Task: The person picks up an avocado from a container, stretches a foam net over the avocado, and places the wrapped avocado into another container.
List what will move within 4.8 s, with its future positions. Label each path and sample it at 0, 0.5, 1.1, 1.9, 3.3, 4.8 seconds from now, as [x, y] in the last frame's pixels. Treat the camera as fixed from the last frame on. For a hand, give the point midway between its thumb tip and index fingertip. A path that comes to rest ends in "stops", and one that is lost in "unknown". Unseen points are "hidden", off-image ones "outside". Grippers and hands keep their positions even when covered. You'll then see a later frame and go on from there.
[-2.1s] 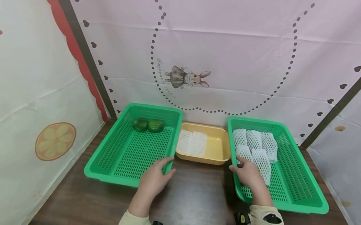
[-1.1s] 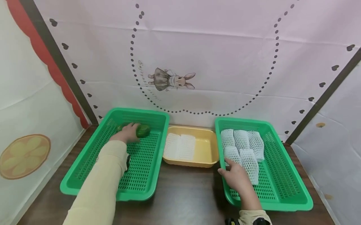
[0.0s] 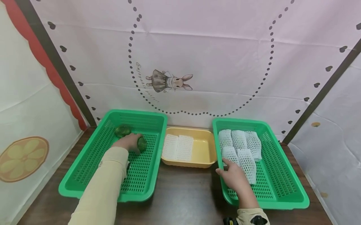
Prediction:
green avocado: [142, 144] [136, 134] [139, 128] [170, 125] [198, 147] [200, 171]
left hand: [136, 143] [132, 136] [136, 127] [163, 123] [194, 148] [193, 173]

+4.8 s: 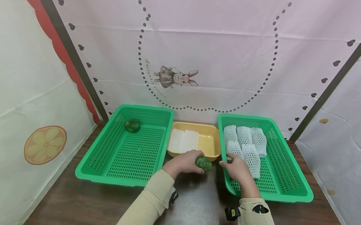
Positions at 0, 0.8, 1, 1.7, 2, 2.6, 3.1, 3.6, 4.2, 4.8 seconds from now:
green avocado: [204, 164] [202, 166] [201, 167] [198, 171] [198, 171] [197, 173] [192, 175] stops
left hand: [197, 165] [196, 166] [194, 168] [189, 171] [189, 171] [190, 168] [163, 145] [160, 146] stops

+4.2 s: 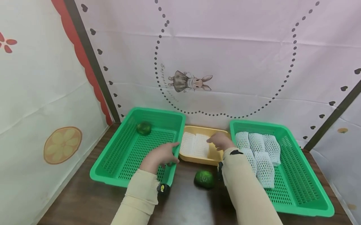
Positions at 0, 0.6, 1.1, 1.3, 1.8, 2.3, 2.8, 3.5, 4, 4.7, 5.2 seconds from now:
white foam net: [201, 146] [201, 146] [203, 146] [205, 143] [212, 138] [209, 144] [206, 157] [204, 162] [205, 167] [203, 164] [193, 154]
left hand: [172, 150] [171, 151] [172, 151] [172, 151] [173, 148] [190, 138] [190, 153] [188, 157] [197, 163] [182, 151] [180, 150]
right hand: [202, 139] [199, 147] [201, 142] [204, 139] [211, 133] [208, 141] [207, 153] [203, 162] [202, 161] [207, 162] [200, 170]

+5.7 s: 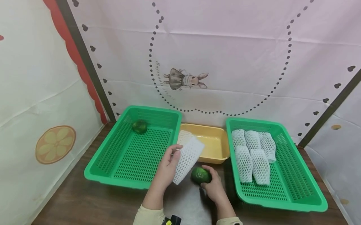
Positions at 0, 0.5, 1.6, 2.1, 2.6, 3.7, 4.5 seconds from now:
green avocado: [201, 176] [209, 160] [224, 164] [221, 157] [223, 156] [220, 164] [210, 167]
white foam net: [188, 159] [194, 156] [201, 165] [200, 164] [201, 166] [200, 173] [202, 168]
left hand: [174, 149] [185, 155] [193, 165] [195, 167] [194, 166] [195, 168] [199, 167]
right hand: [195, 174] [204, 159] [223, 154] [221, 154] [221, 155] [222, 157] [212, 159]

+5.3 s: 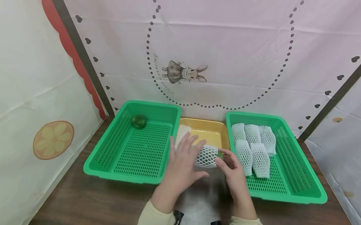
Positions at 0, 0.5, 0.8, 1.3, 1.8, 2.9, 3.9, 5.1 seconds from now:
green avocado: [209, 156] [206, 162] [205, 162] [206, 163] [208, 165] [202, 158] [210, 162] [281, 157]
white foam net: [205, 156] [203, 162] [202, 161] [202, 162] [208, 165] [202, 158] [210, 162] [281, 157]
left hand: [200, 158] [194, 160] [195, 160] [200, 160] [200, 167] [190, 154] [189, 153] [169, 156]
right hand: [209, 153] [208, 159] [204, 163] [203, 162] [206, 161] [202, 156] [206, 153] [273, 146]

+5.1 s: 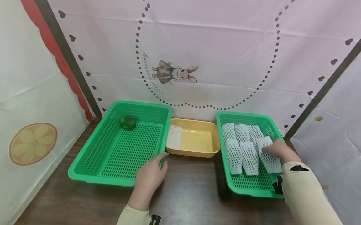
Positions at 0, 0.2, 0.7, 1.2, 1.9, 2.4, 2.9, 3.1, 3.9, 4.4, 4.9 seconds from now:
green avocado: [128, 122] [128, 122] [128, 122] [128, 122] [128, 122] [128, 122] [128, 122] [131, 123] [133, 129] [133, 134] [139, 117]
left hand: [160, 157] [160, 157] [161, 157] [161, 157] [160, 158] [157, 150] [124, 107] [123, 120] [127, 129] [129, 134] [134, 117]

